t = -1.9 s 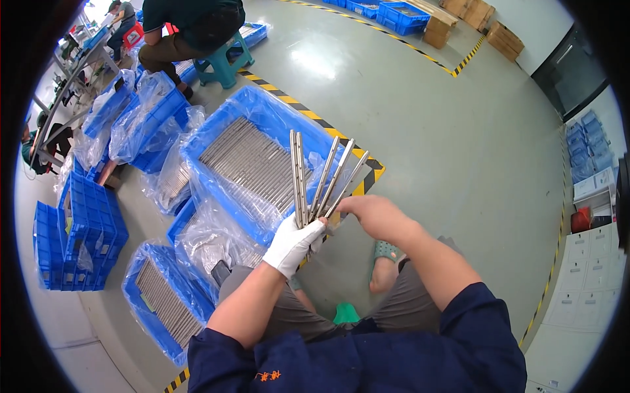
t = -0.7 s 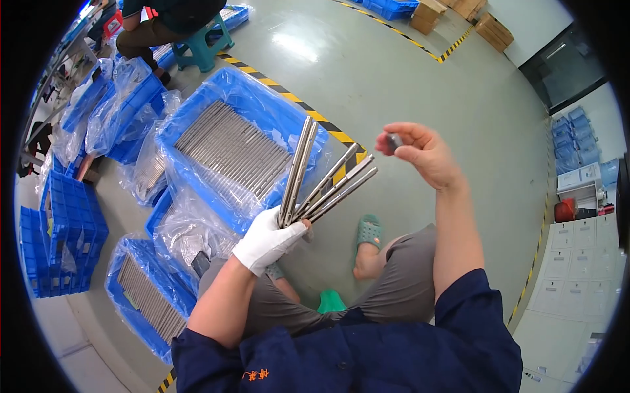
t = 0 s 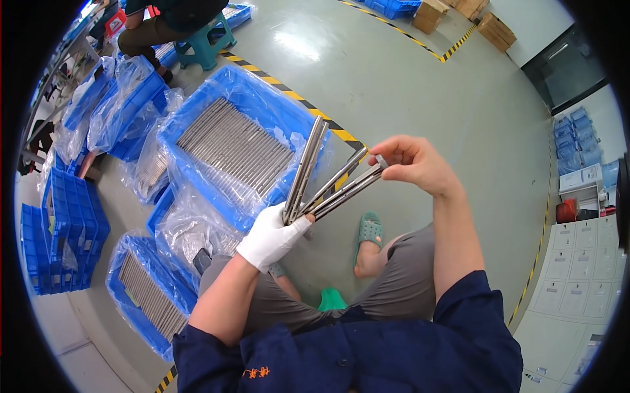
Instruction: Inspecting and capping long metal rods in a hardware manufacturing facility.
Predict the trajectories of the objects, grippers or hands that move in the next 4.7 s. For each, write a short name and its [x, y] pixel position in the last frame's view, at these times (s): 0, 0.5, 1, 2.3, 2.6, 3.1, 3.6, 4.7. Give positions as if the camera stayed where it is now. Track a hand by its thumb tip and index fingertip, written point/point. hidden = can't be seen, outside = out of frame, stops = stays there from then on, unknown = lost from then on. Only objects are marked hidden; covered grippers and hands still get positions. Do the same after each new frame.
bundle of steel rods: [317, 190] [324, 192] [322, 197] [344, 236] [344, 231] [353, 235] [355, 238] [236, 177]
small metal ring gauge: [381, 162] [378, 158] [373, 166] [378, 171] [399, 152] [389, 164] [391, 171] [412, 117]
left hand: [311, 218]/[308, 220] [317, 225]/[315, 223] [319, 227]/[316, 224] [329, 245]/[333, 258] [330, 243]/[335, 260] [338, 248]/[332, 269] [341, 254]/[335, 271] [264, 203]/[270, 204]
right hand: [384, 170]/[373, 148] [380, 168]/[368, 150] [374, 176]/[364, 158] [380, 186]/[369, 165] [396, 170]/[384, 148] [395, 174]/[376, 154] [394, 188]/[379, 163] [416, 108]/[406, 105]

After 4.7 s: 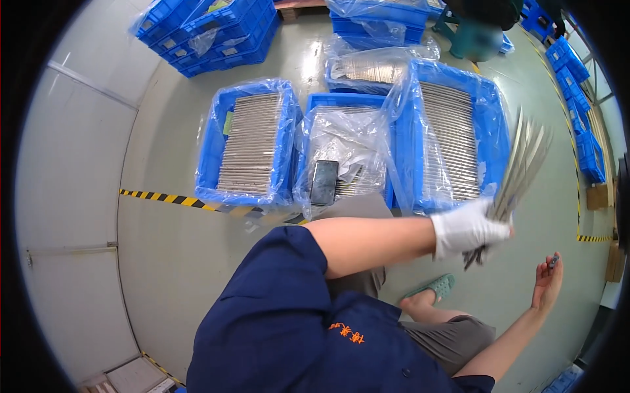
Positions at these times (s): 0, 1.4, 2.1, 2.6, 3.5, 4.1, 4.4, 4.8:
bundle of steel rods: [508, 195] [257, 130] hidden hidden hidden hidden hidden hidden
small metal ring gauge: [552, 263] [533, 325] [530, 321] [528, 310] [520, 282] [519, 304] stops
left hand: [510, 232]/[501, 232] [253, 139]/[262, 126] [265, 130]/[262, 120] [237, 127]/[229, 124] [442, 110]/[447, 93] [430, 102]/[434, 94] stops
right hand: [560, 262]/[556, 253] [542, 316]/[538, 315] [540, 313]/[537, 312] [538, 313]/[536, 312] [516, 284]/[522, 275] [515, 306]/[520, 298] stops

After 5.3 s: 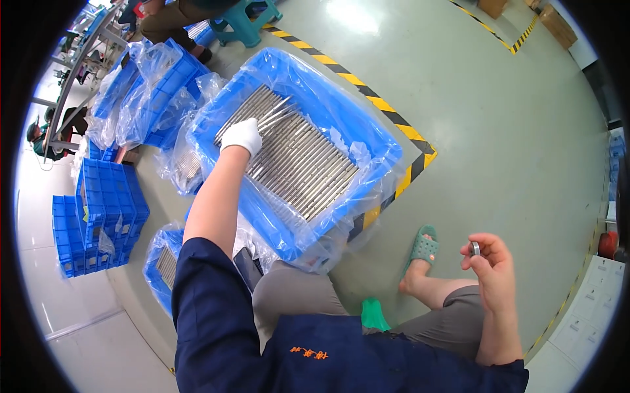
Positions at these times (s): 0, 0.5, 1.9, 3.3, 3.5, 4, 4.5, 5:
bundle of steel rods: [260, 122] [309, 211] [393, 260] [354, 262] [348, 267] [408, 363] [407, 349] [403, 253]
small metal ring gauge: [475, 250] [439, 280] hidden hidden hidden hidden hidden [488, 229]
left hand: [254, 133]/[252, 131] [324, 225]/[344, 207] [391, 279]/[400, 259] [373, 252]/[379, 254] [372, 264]/[377, 262] [412, 375]/[415, 370] [418, 359]/[421, 361] [402, 296]/[406, 280]
right hand: [471, 258]/[471, 237] [437, 280]/[431, 269] [459, 221]/[453, 227] [366, 347]/[355, 324] [381, 353]/[388, 327] [377, 340]/[369, 341] [406, 321]/[391, 316] [480, 214]/[466, 201]

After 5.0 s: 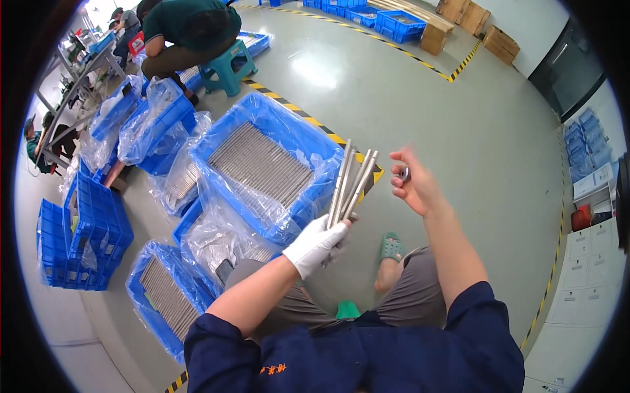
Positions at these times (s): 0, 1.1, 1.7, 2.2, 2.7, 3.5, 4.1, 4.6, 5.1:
bundle of steel rods: [346, 195] [340, 196] [343, 205] [341, 209] [346, 214] [366, 239] [369, 245] stops
small metal ring gauge: [404, 173] [382, 170] [401, 176] [391, 191] [395, 181] [393, 182] [400, 181] [400, 187] [399, 187]
left hand: [352, 222]/[356, 222] [341, 221]/[340, 223] [337, 223]/[337, 233] [335, 227]/[336, 232] [339, 237]/[335, 241] [349, 246]/[349, 268] [354, 253]/[346, 275] [354, 253]/[346, 276] [355, 256]/[355, 276]
right hand: [392, 162]/[384, 160] [383, 174]/[377, 159] [403, 190]/[395, 166] [395, 205]/[389, 180] [396, 194]/[389, 174] [396, 193]/[384, 176] [403, 194]/[391, 175] [402, 202]/[392, 180] [402, 201]/[390, 179]

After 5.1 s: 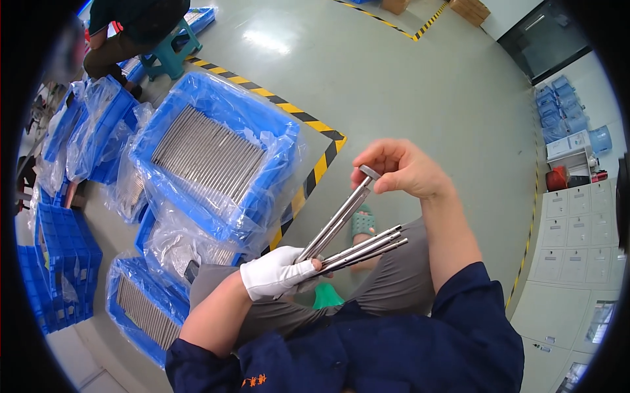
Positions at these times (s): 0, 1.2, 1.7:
bundle of steel rods: [341, 241] [298, 219] [329, 190]
left hand: [323, 262]/[327, 278] [310, 238]/[311, 244] [265, 188]/[292, 191]
right hand: [376, 193]/[358, 162] [304, 222]/[290, 212] [292, 199]/[306, 201]

